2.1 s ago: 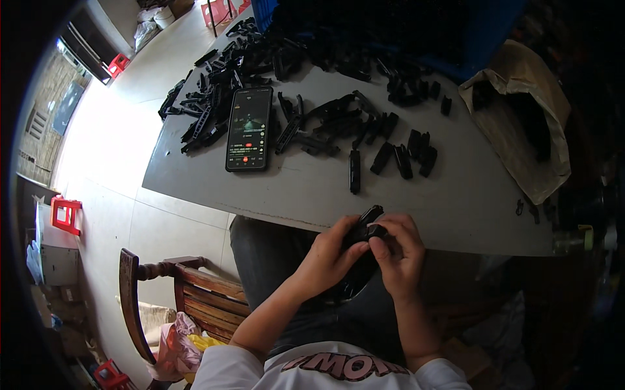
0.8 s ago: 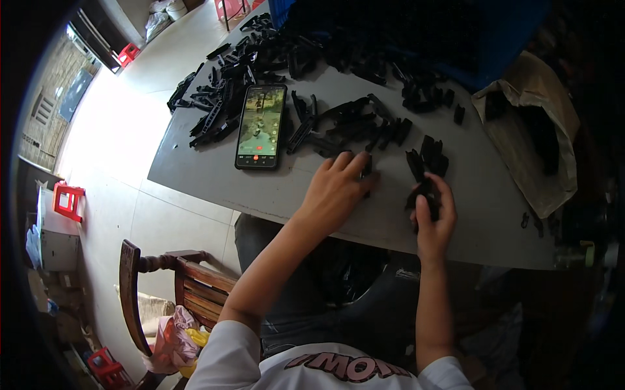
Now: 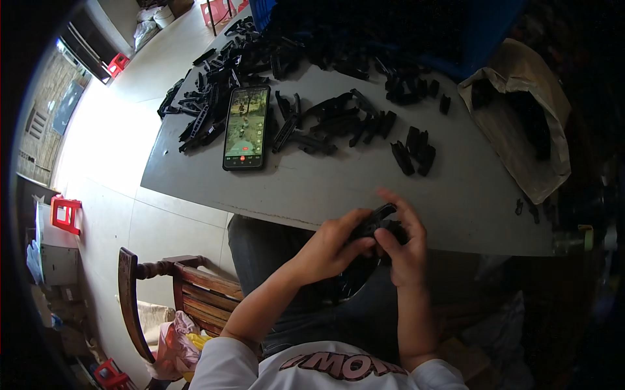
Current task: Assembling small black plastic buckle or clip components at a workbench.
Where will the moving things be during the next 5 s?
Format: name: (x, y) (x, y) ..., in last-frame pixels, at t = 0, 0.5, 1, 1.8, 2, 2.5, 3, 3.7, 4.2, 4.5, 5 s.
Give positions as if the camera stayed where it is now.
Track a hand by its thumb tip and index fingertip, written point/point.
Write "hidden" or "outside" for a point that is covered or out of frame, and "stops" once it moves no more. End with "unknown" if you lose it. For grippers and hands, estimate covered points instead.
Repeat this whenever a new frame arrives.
short black plastic clip cover: (402, 158) (402, 158) (409, 166) (357, 243) (362, 251) hidden hidden hidden hidden hidden hidden
long black plastic clip lever: (315, 145) (315, 145) (328, 177) (349, 232) (350, 248) hidden hidden hidden hidden hidden hidden
long black plastic clip lever: hidden hidden (315, 141) (315, 141) (315, 141) (315, 141) (323, 151) (339, 196) (364, 219) hidden hidden
long black plastic clip lever: (284, 134) (284, 134) (284, 134) (284, 134) (284, 134) (284, 134) (284, 134) (284, 134) (284, 134) (284, 134) (316, 155)
short black plastic clip cover: hidden hidden hidden (421, 161) (421, 161) (421, 161) (428, 160) (369, 214) (366, 224) hidden hidden
short black plastic clip cover: hidden hidden hidden hidden hidden hidden hidden (421, 148) (421, 148) (421, 148) (435, 160)
left hand: (370, 242)/(372, 215) (305, 160)/(302, 135) (324, 187)/(314, 168) (354, 254)/(353, 220) (348, 266)/(351, 238) (322, 211)/(327, 186) (324, 165)/(307, 150) (348, 211)/(337, 187) (367, 242)/(370, 218) (330, 173)/(313, 151) (319, 169)/(314, 156)
right hand: (382, 222)/(387, 208) (417, 168)/(420, 163) (410, 179)/(416, 166) (358, 250)/(362, 229) (351, 258)/(359, 235) (361, 255)/(362, 244) (424, 160)/(439, 152) (384, 222)/(386, 199) (371, 227)/(379, 201) (413, 185)/(420, 171) (438, 172)/(441, 161)

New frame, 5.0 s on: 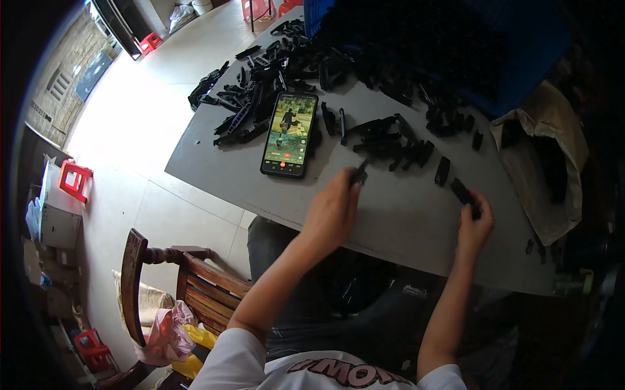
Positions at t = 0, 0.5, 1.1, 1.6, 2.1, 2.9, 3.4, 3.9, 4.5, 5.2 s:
long black plastic clip lever: (358, 175) (406, 234) hidden hidden hidden hidden hidden hidden hidden hidden
short black plastic clip cover: (463, 194) (416, 245) hidden hidden hidden hidden hidden hidden hidden hidden
short black plastic clip cover: (442, 172) (442, 172) (442, 172) (447, 179) (424, 223) hidden hidden hidden hidden hidden
long black plastic clip lever: hidden hidden (392, 155) (385, 165) (397, 213) hidden hidden hidden hidden hidden
long black plastic clip lever: hidden hidden hidden (363, 155) (363, 155) (363, 155) (373, 174) (401, 217) (362, 277) hidden
short black plastic clip cover: hidden hidden hidden (425, 154) (425, 154) (425, 154) (420, 166) (407, 232) (376, 281) hidden
left hand: (358, 188)/(354, 174) (403, 254)/(405, 224) (396, 181)/(402, 167) (373, 173)/(373, 164) (396, 232)/(393, 207) (350, 254)/(353, 239) (371, 185)/(365, 168) (403, 236)/(395, 208) (359, 295)/(367, 269) (357, 269)/(369, 252)
right hand: (463, 206)/(467, 195) (419, 247)/(425, 233) (464, 181)/(466, 176) (439, 181)/(444, 166) (405, 223)/(415, 222) (372, 269)/(378, 251) (432, 175)/(431, 156) (412, 239)/(415, 223) (362, 286)/(367, 264) (466, 205)/(463, 196)

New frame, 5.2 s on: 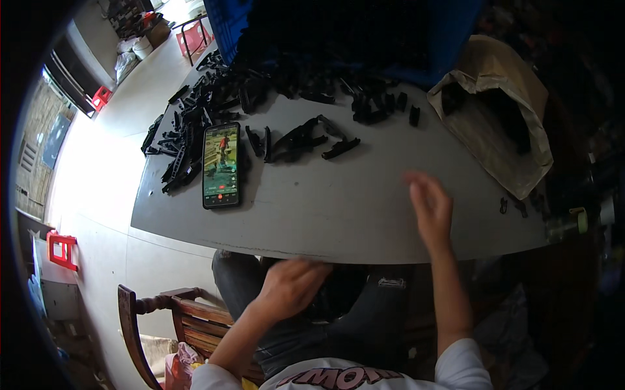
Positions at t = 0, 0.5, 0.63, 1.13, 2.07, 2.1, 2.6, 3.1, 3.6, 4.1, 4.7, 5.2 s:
long black plastic clip lever: (341, 148) (341, 148) (341, 148) (339, 171) (334, 219) (333, 220) (304, 225) (332, 273) (340, 288) hidden hidden hidden
short black plastic clip cover: hidden hidden hidden hidden (362, 219) (362, 219) (365, 233) (348, 284) (340, 298) hidden hidden hidden
long black plastic clip lever: hidden hidden hidden hidden (266, 209) (267, 210) (279, 218) (279, 218) (279, 218) (279, 218) (284, 225) (328, 261)
short black plastic clip cover: hidden hidden hidden hidden hidden hidden hidden hidden hidden (417, 212) (430, 203) (337, 275)
left hand: (317, 278)/(323, 259) (346, 158)/(329, 121) (348, 160)/(332, 123) (351, 155)/(339, 122) (325, 214)/(322, 184) (317, 213)/(313, 186) (318, 249)/(309, 231) (326, 280)/(325, 264) (344, 307)/(345, 280) (301, 258)/(296, 233) (284, 245)/(279, 231) (332, 285)/(322, 259)
right hand: (410, 188)/(407, 179) (396, 99)/(404, 85) (368, 94)/(376, 75) (350, 105)/(351, 85) (381, 162)/(387, 142) (389, 164)/(392, 145) (373, 243)/(360, 229) (371, 272)/(364, 261) (349, 295)/(349, 269) (402, 204)/(408, 190) (423, 207)/(430, 193) (345, 272)/(344, 262)

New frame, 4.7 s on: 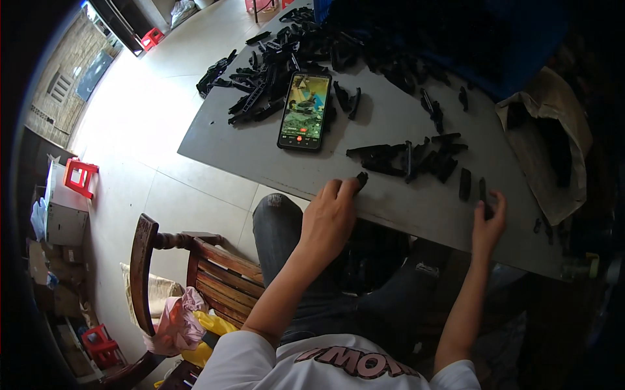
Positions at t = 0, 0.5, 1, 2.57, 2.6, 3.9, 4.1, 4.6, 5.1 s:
long black plastic clip lever: (358, 182) (397, 225) (400, 245) hidden hidden hidden hidden hidden hidden
short black plastic clip cover: (484, 200) (405, 240) (416, 248) hidden hidden hidden hidden hidden hidden
short black plastic clip cover: (465, 184) (465, 184) (465, 184) (415, 246) (415, 248) hidden hidden hidden hidden
long black plastic clip lever: (384, 169) (384, 169) (384, 169) (401, 234) (399, 236) hidden hidden hidden hidden
long black plastic clip lever: (367, 152) (367, 152) (367, 152) (367, 152) (367, 152) (370, 170) (377, 226) (394, 230) (409, 238)
short black plastic clip cover: hidden hidden hidden (447, 172) (447, 172) (462, 187) (435, 215) (406, 244) (428, 233)
left hand: (352, 202)/(353, 187) (395, 250)/(391, 222) (398, 266)/(401, 240) (396, 256)/(395, 229) (393, 258)/(393, 231) (373, 187)/(366, 173) (391, 230)/(383, 216) (388, 246)/(388, 228) (395, 241)/(404, 220)
right hand: (478, 202)/(486, 191) (414, 239)/(414, 229) (406, 251)/(412, 238) (405, 245)/(419, 227) (401, 249)/(416, 228) (454, 193)/(462, 183) (450, 219)/(445, 213) (408, 243)/(403, 241) (422, 231)/(424, 220)

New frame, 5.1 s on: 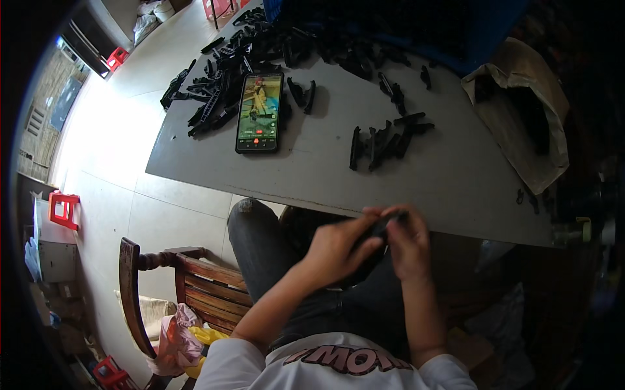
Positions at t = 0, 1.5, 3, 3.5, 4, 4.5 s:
long black plastic clip lever: (354, 148) (350, 172) (354, 174) (349, 177) (337, 162) (363, 201)
short black plastic clip cover: hidden hidden hidden (433, 162) (424, 163) (392, 211)
left hand: (366, 232)/(373, 210) (343, 187)/(348, 168) (350, 187)/(352, 168) (347, 181)/(349, 169) (336, 169)/(337, 149) (375, 215)/(363, 188)
right hand: (392, 218)/(393, 207) (488, 103)/(497, 94) (474, 122)/(466, 113) (444, 143)/(435, 122) (432, 171)/(431, 155) (393, 222)/(396, 205)

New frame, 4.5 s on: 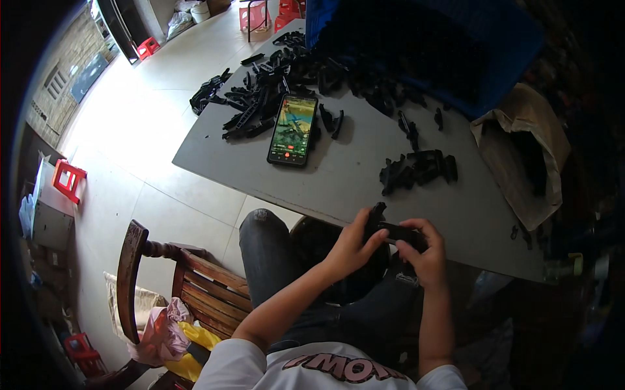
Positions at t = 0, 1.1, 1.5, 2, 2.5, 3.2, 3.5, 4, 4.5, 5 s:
long black plastic clip lever: hidden (384, 174) (363, 173) (390, 206) (358, 280) hidden hidden hidden hidden hidden
short black plastic clip cover: hidden (428, 174) (427, 178) (402, 216) (380, 278) hidden hidden hidden hidden hidden
long black plastic clip lever: (338, 124) (338, 124) (338, 124) (338, 124) (338, 124) (338, 124) (340, 125) (362, 176) (360, 179) (358, 218)
long black plastic clip lever: (326, 118) (326, 118) (326, 118) (326, 118) (326, 118) (326, 118) (325, 118) (326, 181) stops
short black plastic clip cover: hidden hidden hidden hidden hidden (440, 161) (440, 161) (440, 164) (440, 189) (429, 222)
left hand: (383, 234)/(375, 210) (372, 196)/(382, 187) (360, 189)/(355, 178) (370, 221)/(378, 201) (363, 289)/(361, 274) (350, 178)/(351, 157) (354, 149)/(341, 125) (356, 217)/(362, 192) (355, 206)/(359, 195) (352, 231)/(352, 210)
right hand: (399, 242)/(403, 227) (438, 206)/(442, 205) (430, 188)/(427, 174) (410, 211)/(407, 204) (366, 282)/(373, 273) (356, 264)/(358, 252) (375, 265)/(373, 256) (436, 171)/(435, 159) (437, 195)/(444, 188) (433, 227)/(437, 205)

